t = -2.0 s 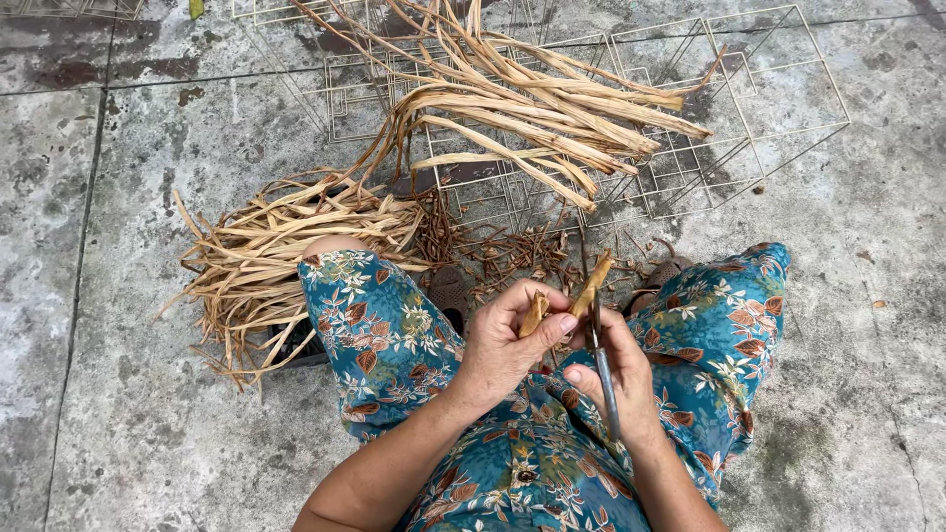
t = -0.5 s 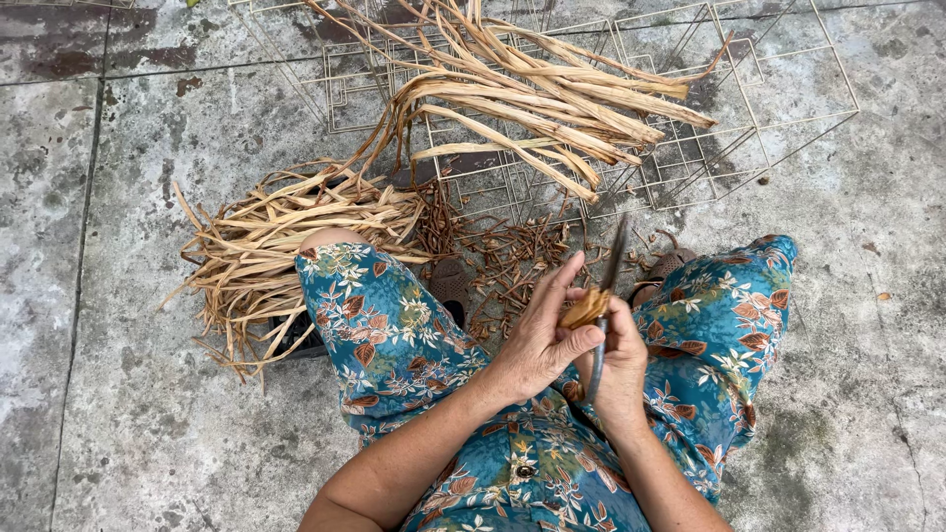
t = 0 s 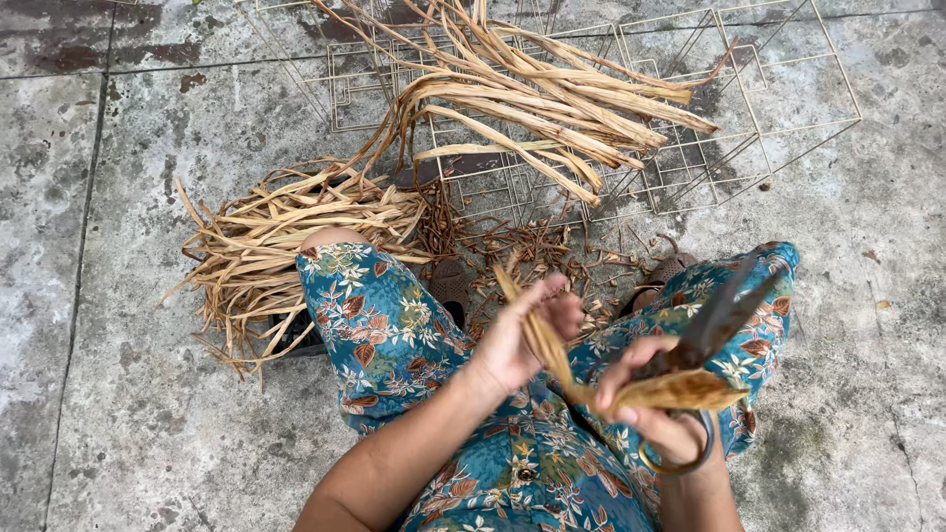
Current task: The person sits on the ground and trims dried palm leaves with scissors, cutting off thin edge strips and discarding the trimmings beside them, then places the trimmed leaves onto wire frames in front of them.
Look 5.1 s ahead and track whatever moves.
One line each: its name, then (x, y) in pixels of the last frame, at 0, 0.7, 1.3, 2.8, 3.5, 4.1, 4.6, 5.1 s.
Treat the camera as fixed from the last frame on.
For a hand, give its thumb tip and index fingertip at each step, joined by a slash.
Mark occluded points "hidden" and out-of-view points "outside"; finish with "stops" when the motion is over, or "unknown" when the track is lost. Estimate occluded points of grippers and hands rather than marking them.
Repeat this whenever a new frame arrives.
large metal scissors: (689, 362) (622, 323) (604, 317) (623, 303) (726, 270) (673, 286) (609, 287) (593, 292)
bunch of dried palm leaves: (579, 387) (467, 372) (446, 373) (437, 375) (494, 322) (191, 208) (288, 217) (288, 217)
left hand: (539, 285)/(560, 286) (451, 273)/(474, 263) (458, 305)/(483, 304) (455, 305)/(475, 306) (497, 322)/(511, 336) (72, 184)/(84, 163) (272, 156)/(266, 148) (522, 193)/(538, 181)
right hand: (627, 409)/(635, 357) (603, 348)/(595, 309) (608, 333)/(581, 323) (604, 311)/(588, 304) (685, 264)/(698, 252) (649, 282)/(655, 271) (595, 290)/(593, 281) (582, 292)/(575, 285)

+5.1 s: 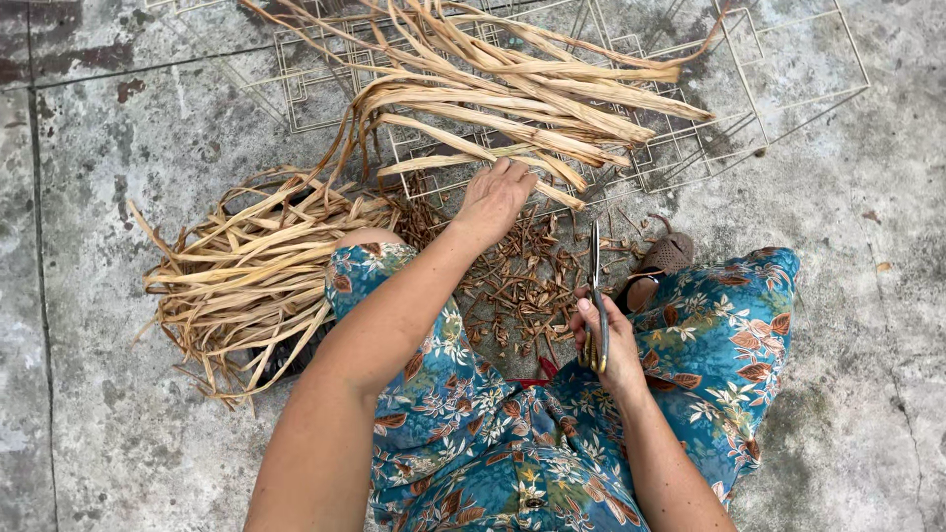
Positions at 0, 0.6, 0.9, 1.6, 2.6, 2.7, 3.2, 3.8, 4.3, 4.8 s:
large metal scissors: (596, 300) (612, 299) (613, 297) (654, 337) (569, 371) (569, 369) (585, 351) (606, 302) (601, 309) (628, 315)
bunch of dried palm leaves: (458, 160) (489, 164) (482, 364) (582, 355) (542, 349) (542, 347) (540, 356) (469, 209) (475, 180) (530, 248)
left hand: (512, 197)/(527, 182) (487, 185)/(485, 163) (473, 370)/(465, 347) (589, 396)/(573, 357) (538, 328)/(539, 324) (540, 329)/(541, 325) (541, 331)/(545, 327) (521, 175)/(517, 167) (536, 154)/(537, 132) (552, 251)/(530, 248)
right hand: (584, 303)/(576, 293) (599, 306)/(590, 294) (589, 311)/(589, 283) (582, 364)/(622, 318) (529, 407)/(571, 329) (528, 408)/(570, 330) (553, 378)/(568, 343) (590, 302)/(581, 301) (585, 305)/(578, 308) (594, 327)/(616, 292)

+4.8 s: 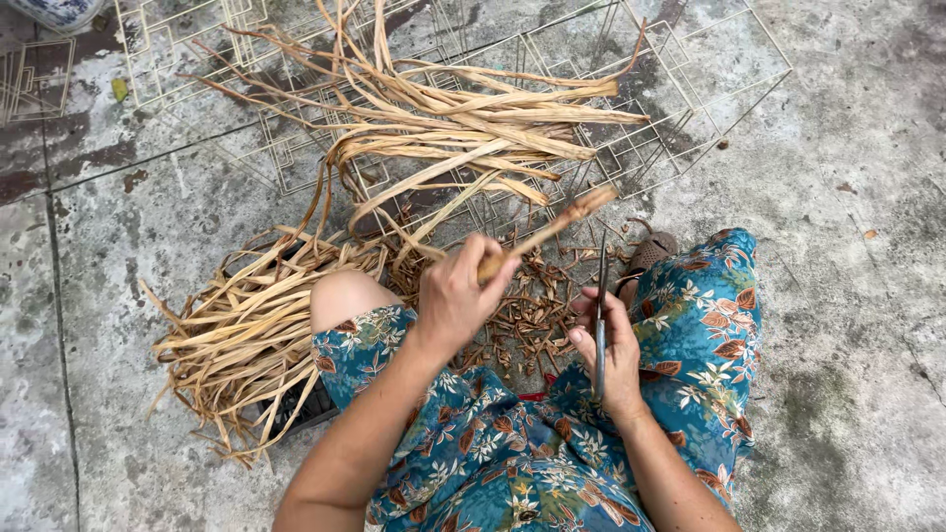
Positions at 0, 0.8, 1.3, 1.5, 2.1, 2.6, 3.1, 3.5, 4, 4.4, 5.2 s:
large metal scissors: (600, 313) (561, 348) (574, 330) (576, 319) (534, 340) (579, 378) (576, 413) (618, 352) (603, 367) (651, 345) (599, 327)
bunch of dried palm leaves: (495, 263) (506, 329) (502, 309) (483, 296) (526, 384) (551, 387) (471, 363) (477, 414) (498, 438) (480, 438) (441, 438)
left hand: (514, 262)/(492, 263) (538, 322)/(531, 305) (527, 307)/(519, 291) (502, 282)/(508, 270) (633, 514)/(643, 453) (500, 347)/(534, 329) (390, 285)/(406, 251) (473, 329)/(504, 324) (527, 372)/(538, 343) (469, 362)/(502, 345) (395, 346)/(439, 340)
right hand: (569, 329)/(586, 293) (522, 374)/(561, 309) (544, 352)/(554, 328) (553, 336)/(556, 321) (530, 387)/(508, 369) (575, 440)/(552, 390) (572, 455)/(554, 417) (607, 402)/(609, 337) (584, 412)/(593, 353) (640, 375)/(624, 341) (569, 365)/(573, 331)

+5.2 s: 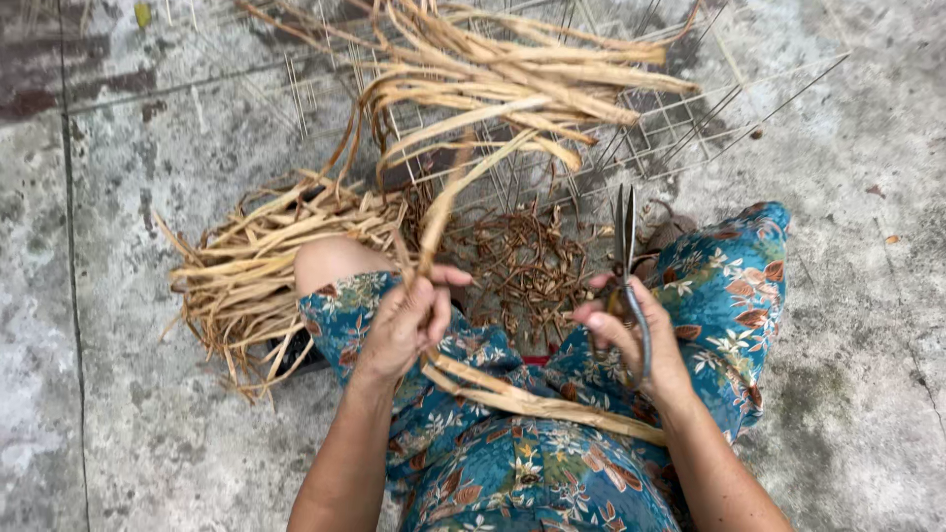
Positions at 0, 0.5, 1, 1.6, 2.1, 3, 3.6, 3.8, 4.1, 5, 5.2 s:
large metal scissors: (624, 288) (504, 324) (606, 207) (648, 228) (632, 245) (619, 254) (628, 242) (655, 228) (683, 216) (616, 296) (588, 286)
bunch of dried palm leaves: (458, 377) (475, 343) (571, 292) (111, 259) (289, 234) (289, 234) hidden hidden hidden hidden hidden
bunch of dried palm leaves: (488, 163) (488, 163) (488, 163) (488, 163) (488, 163) (494, 149) (513, 194) (528, 222) (551, 247) (546, 215) (553, 229)
left hand: (422, 282)/(465, 283) (412, 270)/(449, 273) (582, 359)/(590, 322) (87, 260)/(100, 246) (240, 228)/(220, 229) (493, 156)/(499, 139) (496, 200)/(510, 213) (508, 224)/(522, 239) (525, 250)/(535, 268) (536, 221)/(545, 222) (544, 235)/(547, 232)
right hand: (590, 322)/(595, 291) (482, 378)/(485, 334) (556, 256)/(568, 218) (622, 238)/(626, 222) (614, 252)/(615, 239) (602, 257)/(599, 251) (599, 250)/(611, 232) (608, 250)/(630, 220) (614, 241)/(651, 203) (588, 290)/(605, 257) (564, 308)/(582, 273)

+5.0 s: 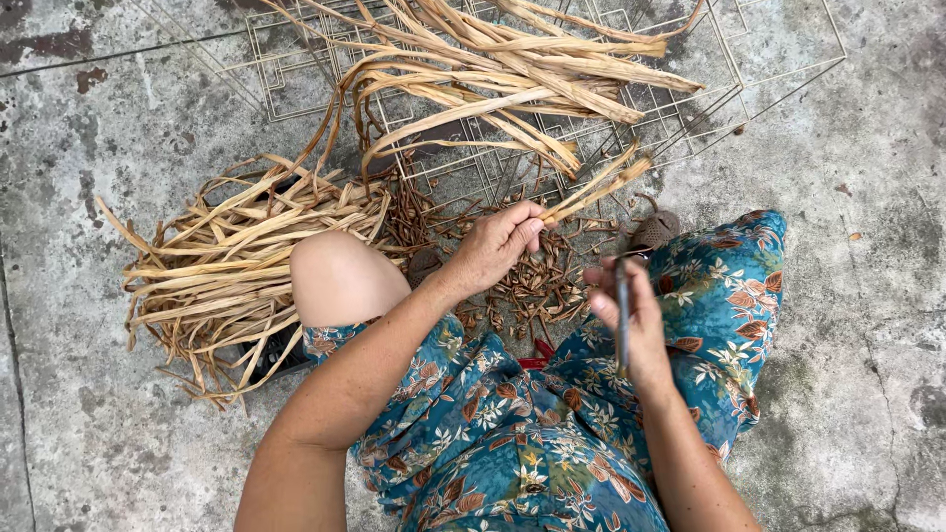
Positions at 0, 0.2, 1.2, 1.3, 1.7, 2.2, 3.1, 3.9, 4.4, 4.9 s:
large metal scissors: (621, 303) (589, 290) (610, 281) (610, 282) (614, 284) (616, 280) (650, 245) (606, 273) (603, 280) (616, 276)
bunch of dried palm leaves: (550, 217) (557, 233) (492, 161) (494, 160) (453, 139) (508, 142) (583, 259) (555, 248) (562, 246) (571, 248)
left hand: (540, 224)/(547, 224) (547, 238)/(550, 234) (526, 162)/(524, 148) (529, 163)/(529, 148) (487, 125)/(487, 109) (524, 155)/(523, 158) (599, 282)/(614, 228) (577, 236)/(579, 220) (568, 224)/(571, 223) (586, 266)/(581, 245)
right hand: (593, 297)/(608, 262) (566, 313)/(582, 275) (594, 281)/(584, 280) (595, 282)/(584, 281) (600, 281)/(588, 280) (603, 280)/(589, 277) (602, 265)/(629, 231) (576, 294)/(591, 261) (575, 298)/(585, 262) (587, 290)/(592, 265)

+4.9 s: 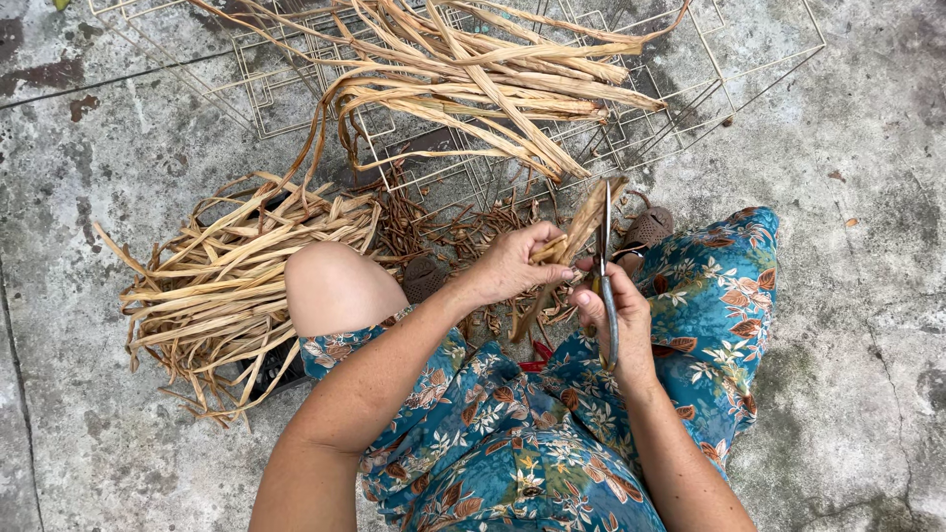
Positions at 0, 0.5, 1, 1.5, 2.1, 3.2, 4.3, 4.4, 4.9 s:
large metal scissors: (605, 276) (601, 285) (599, 287) (601, 290) (589, 292) (597, 289) (586, 276) stops
bunch of dried palm leaves: (559, 251) (544, 240) (543, 241) (546, 249) (538, 272) (546, 279) (441, 198) (436, 199) (498, 210)
left hand: (574, 269)/(568, 248) (541, 266)/(546, 237) (538, 266)/(550, 231) (547, 267)/(565, 235) (560, 244)/(573, 249) (566, 250)/(572, 269) (496, 169)/(508, 147) (500, 168)/(511, 151) (521, 216)/(522, 203)
right hand: (576, 292)/(580, 267) (577, 307)/(587, 272) (575, 306)/(582, 293) (573, 305)/(584, 288) (558, 312)/(588, 271) (569, 301)/(577, 292) (576, 273)/(564, 277) (576, 273)/(563, 274) (563, 289)/(570, 262)

